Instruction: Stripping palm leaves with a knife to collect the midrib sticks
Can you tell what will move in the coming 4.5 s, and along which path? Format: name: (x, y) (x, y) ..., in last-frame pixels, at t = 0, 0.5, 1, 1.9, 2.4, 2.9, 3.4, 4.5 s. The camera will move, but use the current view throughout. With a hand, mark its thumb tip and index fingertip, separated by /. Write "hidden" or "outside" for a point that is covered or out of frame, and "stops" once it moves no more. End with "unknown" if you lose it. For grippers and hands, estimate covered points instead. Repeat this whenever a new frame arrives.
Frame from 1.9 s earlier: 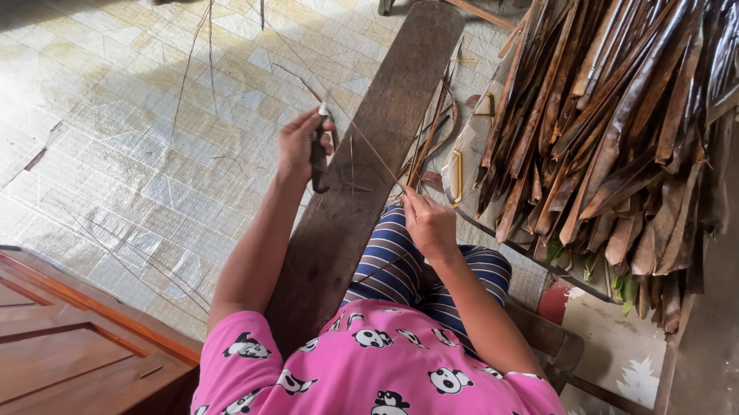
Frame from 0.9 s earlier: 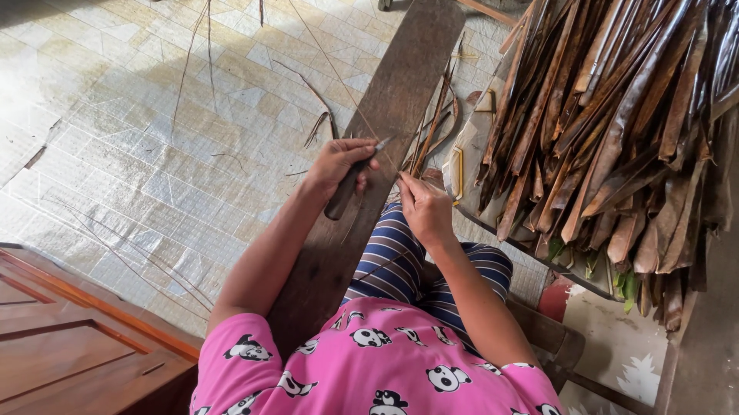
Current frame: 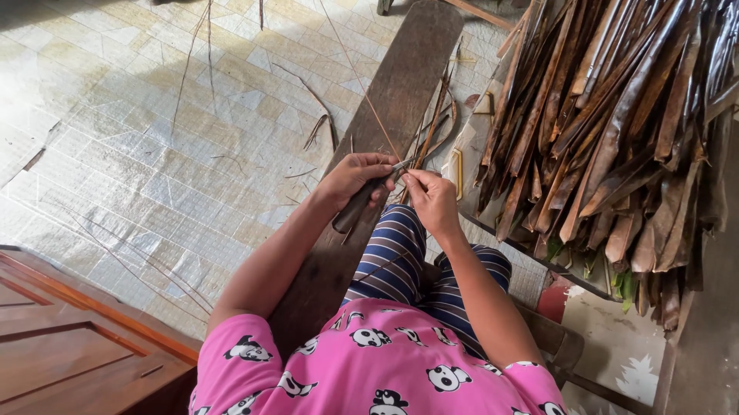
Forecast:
small knife with dark wooden handle: (372, 190) (360, 178) (364, 185) (365, 180) (352, 167) (373, 190) (337, 155) (374, 195)
thin palm midrib stick: (363, 91) (358, 102) (368, 107) (356, 101) (371, 106) (358, 106) (364, 121) (498, 226)
left hand: (391, 170)/(397, 162) (379, 152)/(383, 149) (381, 158)/(386, 149) (383, 154)/(385, 150) (357, 136)/(360, 129) (393, 166)/(397, 161) (331, 125)/(331, 116) (395, 171)/(407, 166)
right hand: (404, 176)/(399, 173) (406, 192)/(400, 188) (413, 181)/(414, 173) (410, 191)/(408, 184) (427, 195)/(423, 189) (415, 191)/(411, 185) (431, 210)/(425, 206) (445, 187)/(452, 187)

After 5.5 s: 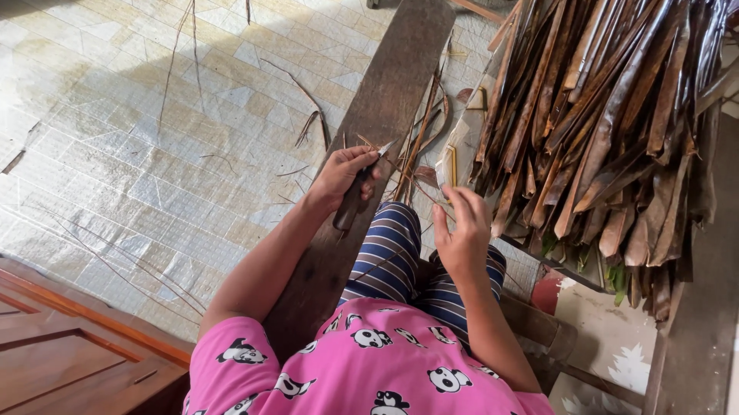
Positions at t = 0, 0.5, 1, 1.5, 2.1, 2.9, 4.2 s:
small knife with dark wooden handle: (361, 180) (365, 183) (339, 166) (342, 165) (340, 159) (361, 180) (340, 162)
thin palm midrib stick: (445, 206) (400, 169) (393, 179) (392, 182) (388, 184) (390, 153) (387, 181)
left hand: (377, 154)/(380, 157) (382, 162)/(388, 153) (350, 136)/(353, 128) (351, 135)/(351, 123) (344, 128)/(347, 122) (379, 157)/(383, 146) (350, 132)/(353, 125)
right hand: (437, 204)/(445, 186) (412, 186)/(408, 179) (408, 201)/(403, 197) (410, 212)/(403, 209) (406, 211)/(399, 209) (402, 178)/(395, 177) (409, 212)/(400, 212)

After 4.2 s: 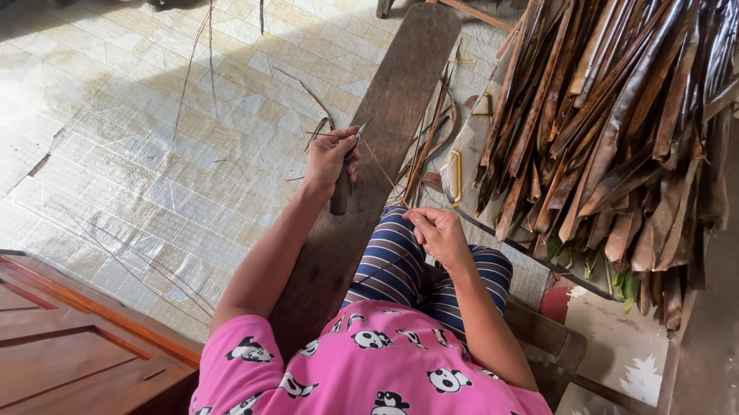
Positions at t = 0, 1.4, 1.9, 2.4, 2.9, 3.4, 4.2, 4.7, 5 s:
small knife with dark wooden handle: (345, 166) (325, 157) (340, 151) (284, 113) (287, 110) (369, 165) (279, 172) (112, 251) (160, 302)
thin palm midrib stick: (391, 184) (389, 185) (416, 175) (409, 182) (402, 172) (400, 185) (196, 195) (79, 201) (119, 266)
left hand: (355, 136)/(358, 130) (325, 122)/(328, 115) (350, 123)/(343, 108) (346, 98)/(316, 57) (315, 97)/(313, 102) (389, 171)/(397, 168) (319, 163)/(321, 157) (103, 231)/(106, 236) (156, 300)/(154, 296)
right hand: (413, 214)/(404, 215) (413, 214)/(406, 212) (434, 209)/(426, 205) (430, 216)/(424, 211) (427, 215)/(421, 211) (422, 213)/(420, 207) (431, 224)/(431, 218) (561, 199)/(570, 185) (463, 211)/(467, 199)

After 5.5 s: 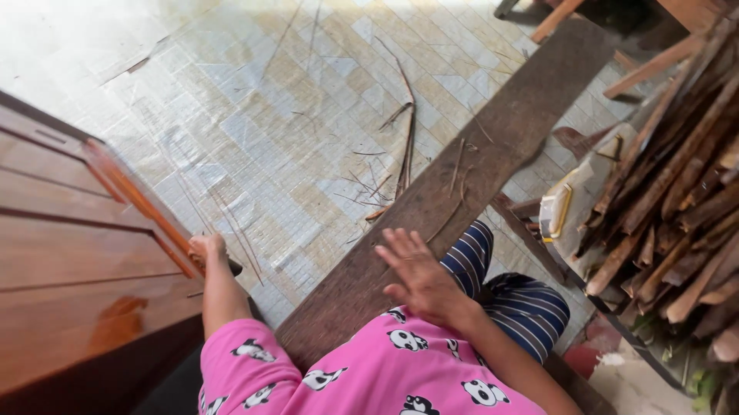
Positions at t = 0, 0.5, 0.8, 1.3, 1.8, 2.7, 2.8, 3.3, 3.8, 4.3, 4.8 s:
small knife with dark wooden handle: (225, 261) (263, 212) (332, 177) (448, 173) (476, 175) stops
left hand: (217, 238)/(206, 242) (269, 187)/(265, 191) (352, 153)/(351, 159) (468, 143)/(479, 147) (492, 154)/(504, 156) (485, 154)/(494, 157) stops
right hand: (382, 286)/(374, 247) (408, 184)/(422, 140) (484, 128)/(514, 106) (549, 135)/(551, 127) (563, 157)/(569, 141) outside outside (692, 319)/(682, 324) (684, 319)/(666, 327) (691, 303)/(709, 309) (700, 333)/(679, 328)

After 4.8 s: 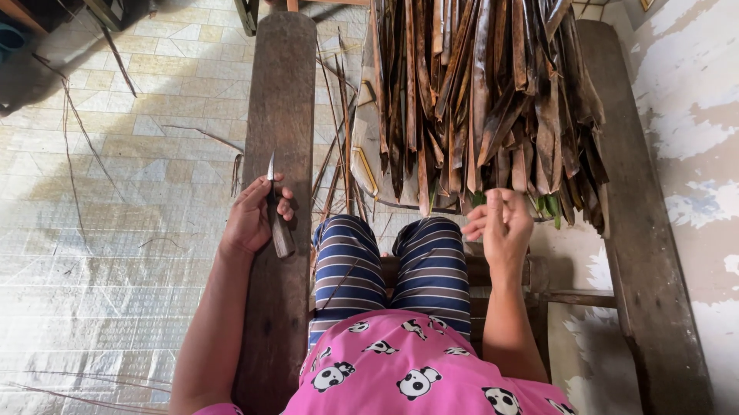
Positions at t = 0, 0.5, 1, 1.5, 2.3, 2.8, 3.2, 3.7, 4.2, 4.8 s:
small knife with dark wooden handle: (275, 206) (274, 207) (274, 207) (272, 218) (284, 216) (284, 222) (281, 230) (286, 229) (284, 222) (294, 217)
long dried brown palm leaf: (479, 78) (480, 76) (474, 78) (257, 107) (224, 129) (229, 122) (239, 117) (192, 149) (175, 138) (169, 144)
left hand: (269, 182)/(282, 176) (269, 183)/(281, 177) (270, 182)/(282, 175) (269, 183)/(278, 178) (297, 192)/(298, 199) (297, 193)/(294, 197) (296, 196)/(289, 200) (299, 200)/(300, 205) (304, 205)/(304, 212) (321, 204)/(311, 204)
right hand: (496, 192)/(489, 197) (489, 179)/(456, 174) (451, 201)/(437, 196) (335, 222)/(327, 227) (315, 214)/(314, 230) (305, 216)/(312, 231) (310, 212)/(320, 214) (327, 200)/(330, 202) (325, 211)/(312, 209) (324, 197)/(320, 193)

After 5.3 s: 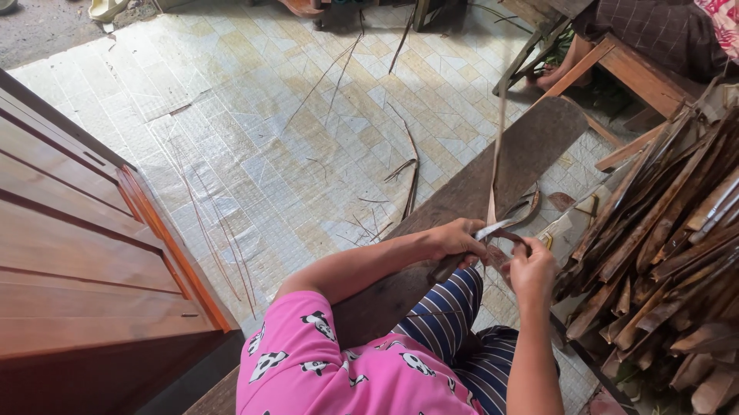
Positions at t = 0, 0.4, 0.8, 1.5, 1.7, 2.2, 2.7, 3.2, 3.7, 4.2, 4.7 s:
long dried brown palm leaf: (498, 150) (497, 119) (486, 114) (517, 113) (508, 116) (516, 128) (529, 135) (516, 132) (508, 161) (468, 160) (489, 165)
left hand: (489, 260)/(494, 244) (494, 248)/(500, 224) (494, 242)/(497, 218) (495, 250)/(505, 232) (497, 249)/(505, 232) (491, 248)/(502, 232) (496, 226)/(504, 232) (499, 240)/(509, 246) (494, 242)/(504, 238) (486, 236)/(495, 230) (488, 239)/(498, 232)
right hand: (514, 245)/(507, 250) (499, 246)/(494, 245) (498, 246)/(496, 255) (493, 255)/(491, 268) (494, 252)/(493, 266) (491, 253)/(495, 267) (523, 243)/(512, 245) (536, 246)/(525, 246) (530, 245)/(522, 249) (512, 259)/(512, 256) (507, 271)/(510, 268)

